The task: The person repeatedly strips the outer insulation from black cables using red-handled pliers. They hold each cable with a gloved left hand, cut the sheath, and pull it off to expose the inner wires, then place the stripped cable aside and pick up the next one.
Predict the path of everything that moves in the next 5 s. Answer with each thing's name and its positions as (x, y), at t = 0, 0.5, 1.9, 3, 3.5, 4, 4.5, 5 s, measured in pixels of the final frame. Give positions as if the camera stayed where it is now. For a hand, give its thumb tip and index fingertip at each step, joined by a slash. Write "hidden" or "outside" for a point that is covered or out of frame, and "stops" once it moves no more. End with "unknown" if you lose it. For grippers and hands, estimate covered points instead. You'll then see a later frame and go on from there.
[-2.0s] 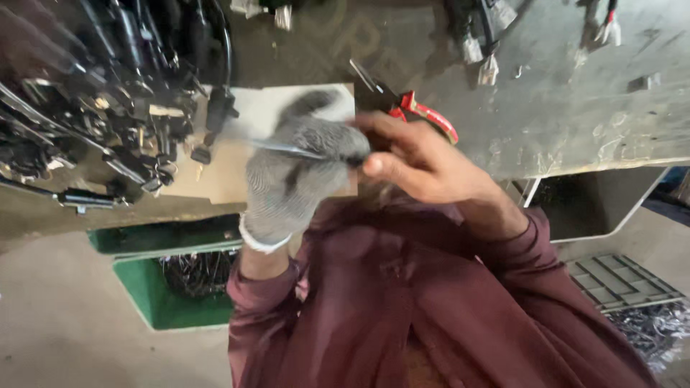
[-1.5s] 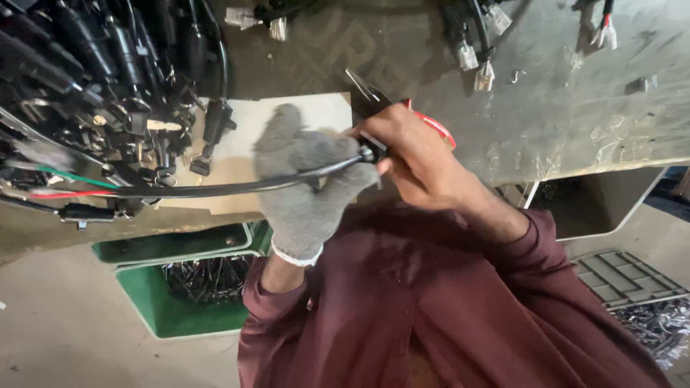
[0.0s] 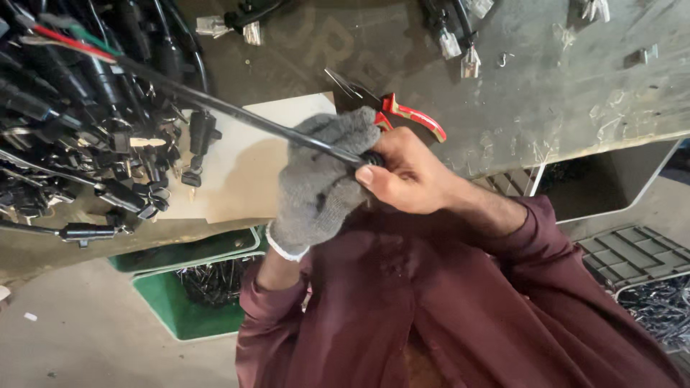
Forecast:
red-handled needle-nose pliers: (383, 107) (383, 107) (373, 150) (375, 169) (375, 164) (377, 117) stops
black cable with key switch: (243, 115) (251, 153) (382, 71) (360, 76) (409, 97) hidden hidden hidden
black cable with key switch: hidden hidden hidden hidden hidden hidden (546, 111) (411, 208)
left hand: (375, 180)/(370, 128) (362, 191)/(363, 187) (288, 181)/(299, 135) (349, 185)/(311, 148) (357, 204)/(329, 145) (174, 126)/(52, 127) (442, 179)/(440, 143) (338, 195)/(353, 181)
right hand: (359, 169)/(368, 176) (364, 200)/(338, 183) (367, 135)/(370, 114) (359, 183)/(375, 152) (360, 177)/(362, 142) (434, 5)/outside outside (376, 233)/(383, 222)

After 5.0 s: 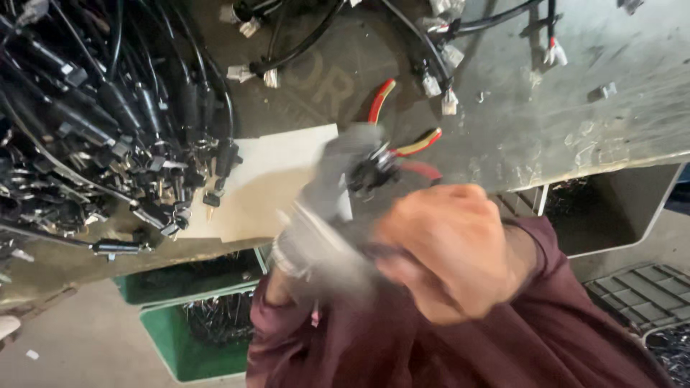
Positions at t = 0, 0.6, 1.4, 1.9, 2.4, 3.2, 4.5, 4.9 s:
red-handled needle-nose pliers: (386, 140) (386, 140) (386, 140) (386, 140) (386, 140) (386, 140) (377, 170) (375, 174)
black cable with key switch: (404, 221) (456, 212) (253, 203) (235, 187) (249, 117) (277, 139) (372, 110) (387, 109)
left hand: (340, 210)/(355, 201) (420, 228)/(430, 224) (325, 173)/(312, 157) (356, 185)/(334, 171) (361, 185)/(327, 144) (358, 190)/(363, 185) (361, 221)/(326, 150) (358, 217)/(334, 153)
right hand: (373, 241)/(379, 230) (432, 268)/(404, 216) (358, 182)/(349, 157) (357, 187)/(350, 155) (355, 175)/(349, 174) (362, 207)/(343, 181) (372, 169)/(354, 139) (351, 176)/(380, 150)

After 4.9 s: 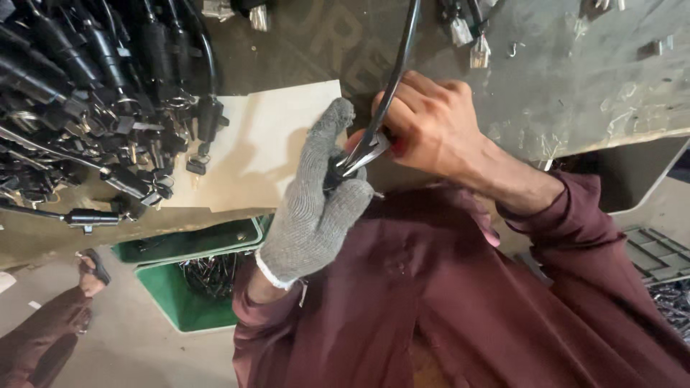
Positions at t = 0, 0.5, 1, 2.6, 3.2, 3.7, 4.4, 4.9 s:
red-handled needle-nose pliers: (383, 140) (379, 148) (386, 152) (389, 125) stops
black cable with key switch: (401, 59) (347, 70) (378, 56) hidden hidden hidden hidden hidden
black cable with key switch: hidden hidden hidden hidden (414, 86) (294, 321) (328, 156) (511, 229)
left hand: (362, 190)/(335, 113) (368, 176)/(307, 130) (339, 162)/(314, 131) (347, 126)/(317, 78) (416, 203)/(413, 157) (360, 162)/(375, 131) (356, 192)/(357, 154) (477, 247)/(482, 232)
right hand: (353, 139)/(388, 111) (373, 157)/(380, 125) (381, 163)/(387, 136) unknown

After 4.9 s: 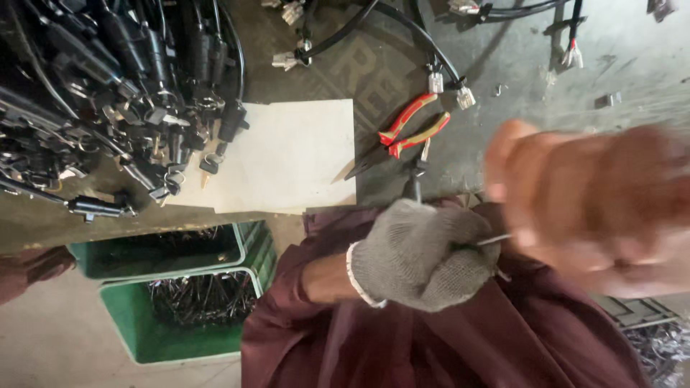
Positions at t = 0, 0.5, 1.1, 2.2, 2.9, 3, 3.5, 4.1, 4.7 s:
red-handled needle-nose pliers: (391, 144) (391, 144) (391, 144) (391, 144) (391, 144) (391, 144) (391, 144) (465, 126) (401, 167)
black cable with key switch: (501, 237) (375, 171) (248, 191) (273, 85) (254, 147) (294, 223) (312, 79) (397, 94) (408, 123)
left hand: (472, 254)/(475, 242) (347, 162)/(377, 151) (356, 178)/(343, 166) (370, 172)/(360, 135) (369, 200)/(373, 166) (374, 244)/(382, 209) (370, 168)/(366, 130) (369, 197)/(373, 161) (378, 226)/(356, 151)
right hand: (542, 171)/(570, 147) (528, 30)/outside (385, 177)/(374, 143) (385, 159)/(366, 141) (368, 193)/(360, 193) (378, 226)/(367, 228) (384, 180)/(380, 124) (398, 167)/(397, 143) (374, 173)/(392, 148)

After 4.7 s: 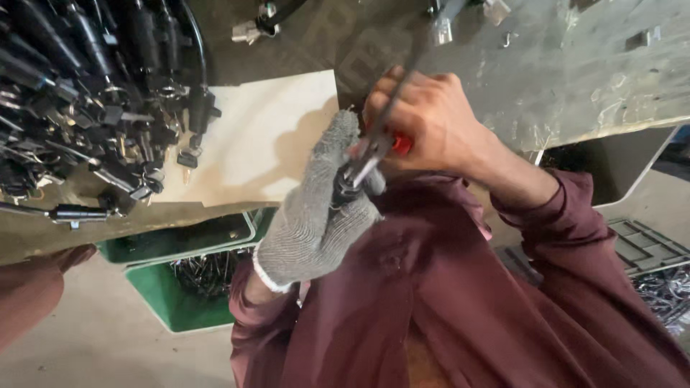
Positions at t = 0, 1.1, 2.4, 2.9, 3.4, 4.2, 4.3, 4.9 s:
red-handled needle-nose pliers: (390, 142) (383, 145) (372, 88) stops
black cable with key switch: (397, 88) (384, 54) hidden hidden hidden hidden hidden hidden
black cable with key switch: hidden hidden hidden (484, 83) (472, 37) outside outside outside
left hand: (371, 209)/(341, 127) (343, 157)/(301, 123) (181, 102)/(34, 82) (388, 132)/(322, 58) (348, 48)/(359, 2) (372, 73)/outside (379, 74)/outside (381, 83)/(387, 70)
right hand: (366, 146)/(383, 118) (371, 156)/(381, 133) unknown

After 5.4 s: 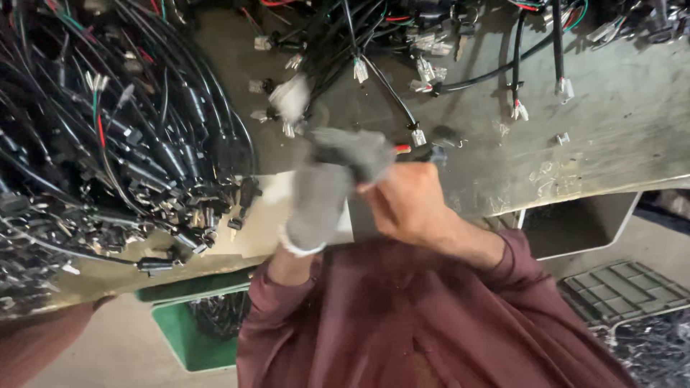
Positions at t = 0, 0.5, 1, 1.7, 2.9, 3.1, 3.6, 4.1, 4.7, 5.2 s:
red-handled needle-nose pliers: (397, 151) (397, 151) (397, 151) (397, 151) (397, 151) (387, 159) (370, 173) (386, 177) (378, 176) (390, 187)
black cable with key switch: (350, 172) (475, 247) (327, 98) (270, 191) (274, 181) (303, 94) (315, 100) (397, 116) (345, 110) (380, 115)
left hand: (337, 179)/(358, 151) (456, 256)/(459, 249) (335, 161)/(348, 134) (375, 177)/(342, 139) (376, 200)/(380, 193) (368, 170)/(371, 156) (334, 177)/(333, 160) (341, 196)/(342, 165) (366, 203)/(327, 164) (361, 196)/(330, 167)
right hand: (367, 189)/(363, 178) (623, 198)/(546, 252) (361, 176)/(358, 100) (378, 169)/(374, 143) (383, 210)/(360, 197) (375, 168)/(378, 146) (363, 188)/(382, 155) (368, 173)/(373, 155) (372, 189)/(376, 159) (381, 189)/(396, 172)

